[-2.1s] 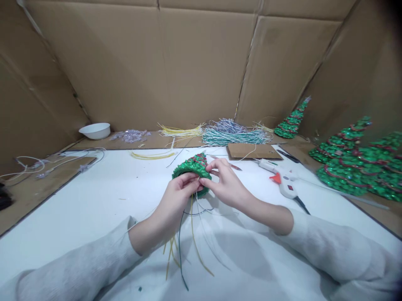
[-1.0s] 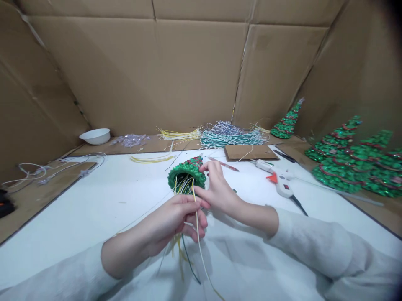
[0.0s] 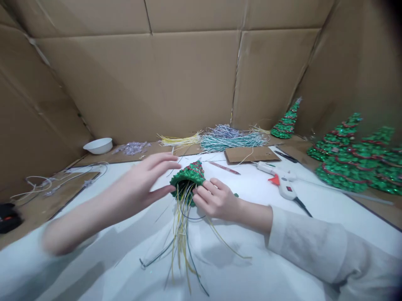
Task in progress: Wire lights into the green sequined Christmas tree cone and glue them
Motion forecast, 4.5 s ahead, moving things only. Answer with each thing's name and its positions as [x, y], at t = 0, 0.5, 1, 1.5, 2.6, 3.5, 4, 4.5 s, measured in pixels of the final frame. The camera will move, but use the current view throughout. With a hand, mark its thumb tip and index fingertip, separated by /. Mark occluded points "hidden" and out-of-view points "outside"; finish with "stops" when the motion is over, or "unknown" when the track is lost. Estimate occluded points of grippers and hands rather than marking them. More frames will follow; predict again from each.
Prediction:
green Christmas tree cone with wires: [188, 178] [195, 175] [196, 178] [195, 181] [198, 182] [179, 171] [183, 175] [187, 180]
white hot glue gun: [281, 177] [281, 177] [281, 177] [281, 177] [281, 177] [275, 173] [281, 168] [209, 134]
left hand: [176, 280]/[179, 252] [191, 175]/[192, 176] [188, 182]/[192, 173] [186, 182]/[192, 176] [203, 183]/[192, 177] [162, 160]/[168, 165] unknown
right hand: [193, 196]/[199, 201] [197, 191]/[202, 197] [200, 197]/[198, 196] [203, 209]/[191, 193] [207, 206]/[195, 191] [268, 170]/[284, 186] [280, 175]/[293, 188] [200, 154]/[206, 150]

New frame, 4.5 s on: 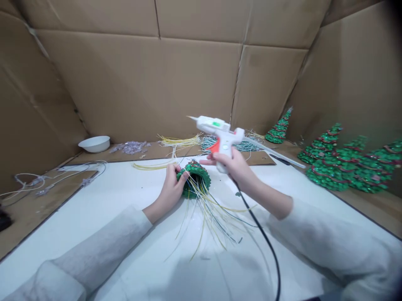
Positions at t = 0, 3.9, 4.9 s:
green Christmas tree cone with wires: [195, 178] [189, 172] [193, 177]
white hot glue gun: [220, 135] [263, 176] [263, 176]
left hand: [188, 171]/[181, 173] [175, 168]/[173, 173] [180, 171]/[175, 174]
right hand: [213, 153]/[217, 150] [189, 195]/[184, 194] [171, 212]/[187, 199]

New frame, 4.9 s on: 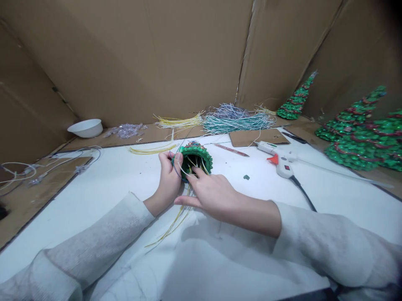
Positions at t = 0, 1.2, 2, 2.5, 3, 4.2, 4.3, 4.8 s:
green Christmas tree cone with wires: [195, 160] [191, 154] [192, 150] [194, 149] stops
left hand: [179, 153]/[174, 158] [176, 153]/[176, 162] [178, 154]/[177, 168] [181, 154]/[180, 166] [190, 160]/[184, 156] [193, 160]/[190, 152] [193, 161]/[189, 152] [200, 157]/[189, 153]
right hand: [171, 200]/[190, 184] [195, 165]/[190, 164] [185, 160]/[186, 165] [188, 160]/[186, 165] [193, 156]/[189, 162] [196, 157]/[195, 161] [196, 158]/[195, 161] [199, 162]/[195, 162]

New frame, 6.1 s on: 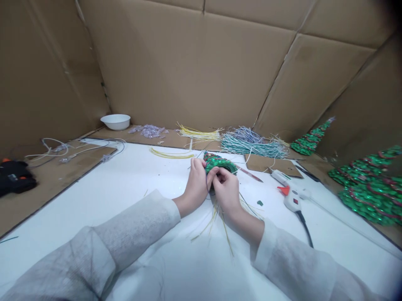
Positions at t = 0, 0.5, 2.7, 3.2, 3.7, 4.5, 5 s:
green Christmas tree cone with wires: [218, 166] [214, 166] [203, 164] stops
white hot glue gun: [290, 189] [290, 189] [231, 175] [228, 175] [224, 175] [219, 177] [220, 177]
left hand: [214, 167]/[206, 167] [204, 160]/[198, 164] [195, 158]/[196, 163] [199, 158]/[198, 164] [189, 156]/[199, 157] stops
right hand: [214, 173]/[211, 180] [215, 185]/[211, 175] [226, 191]/[222, 191] [225, 190]/[222, 195] [220, 188]/[212, 181] [215, 189]/[207, 188] [216, 189]/[208, 187]

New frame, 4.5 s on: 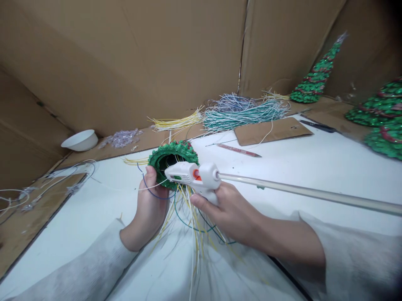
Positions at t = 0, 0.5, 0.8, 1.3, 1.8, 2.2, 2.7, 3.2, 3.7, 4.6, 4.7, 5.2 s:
white hot glue gun: [195, 176] [196, 176] [197, 176] [198, 176] [197, 176] [198, 176] [199, 177] [195, 180] [219, 178] [339, 144] [338, 145] [336, 155]
right hand: [190, 196]/[187, 193] [191, 196]/[188, 191] [192, 197]/[190, 197] [192, 197]/[192, 197] [193, 198]/[193, 198] [192, 198]/[193, 196] [193, 198]/[196, 199] [195, 199]/[196, 197] [216, 204]/[214, 209] [311, 148]/[319, 162] [312, 147]/[319, 162] [315, 147]/[331, 153]

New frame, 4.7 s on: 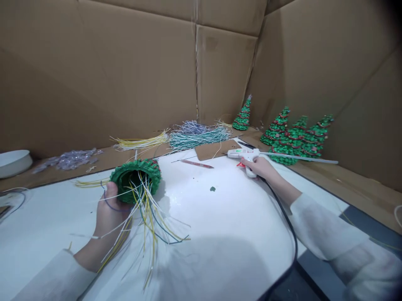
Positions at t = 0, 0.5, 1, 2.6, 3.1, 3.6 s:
green Christmas tree cone with wires: [136, 180] [137, 181] [145, 183] [149, 183] stops
white hot glue gun: [247, 157] [245, 163] [238, 165] stops
thin reddish metal file: [197, 164] [197, 164] [190, 163] [153, 188] [152, 189] [151, 192]
left hand: [112, 180]/[126, 175] [113, 180]/[128, 178] [123, 181]/[131, 181] [130, 184]/[133, 188] [130, 183]/[136, 187] [129, 181]/[138, 184]
right hand: [242, 160]/[248, 169] [242, 159]/[251, 163] [193, 169]/[195, 165] [175, 188]/[170, 193] [169, 188]/[165, 197] [169, 196]/[163, 201]

